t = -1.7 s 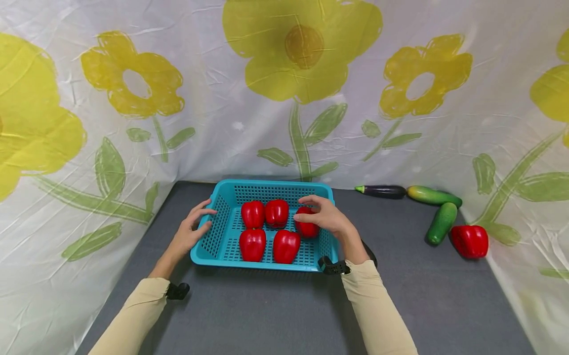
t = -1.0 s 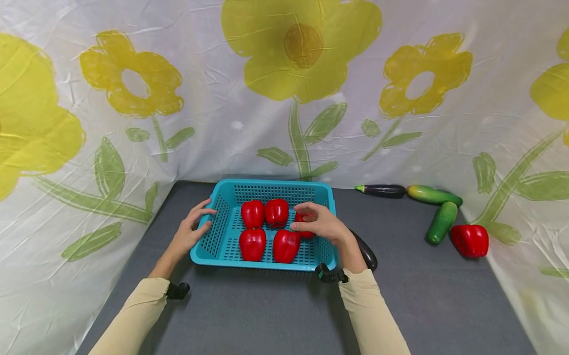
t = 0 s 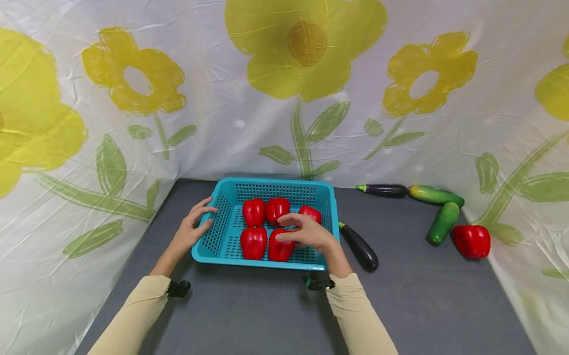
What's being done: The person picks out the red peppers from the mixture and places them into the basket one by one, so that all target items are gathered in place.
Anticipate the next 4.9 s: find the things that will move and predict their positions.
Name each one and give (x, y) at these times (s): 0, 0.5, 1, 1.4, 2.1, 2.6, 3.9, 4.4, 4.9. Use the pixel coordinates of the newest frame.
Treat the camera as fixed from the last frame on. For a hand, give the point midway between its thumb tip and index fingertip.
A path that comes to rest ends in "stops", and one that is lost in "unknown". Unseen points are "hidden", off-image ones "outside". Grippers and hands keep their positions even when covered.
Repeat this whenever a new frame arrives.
right hand: (272, 227) (267, 227) (283, 216) (293, 210) (332, 203) (363, 209) (457, 219) (452, 221) (452, 224)

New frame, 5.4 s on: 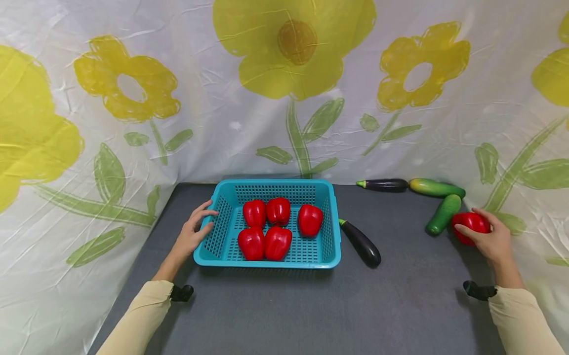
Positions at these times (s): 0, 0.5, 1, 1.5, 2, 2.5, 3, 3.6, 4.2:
red bell pepper: (469, 228) (463, 222) (448, 215) (418, 212) (396, 208) (375, 209) (354, 207) (334, 212) (319, 220)
right hand: (453, 214) (451, 211) (439, 206) (414, 204) (391, 199) (372, 200) (352, 199) (331, 203) (314, 210)

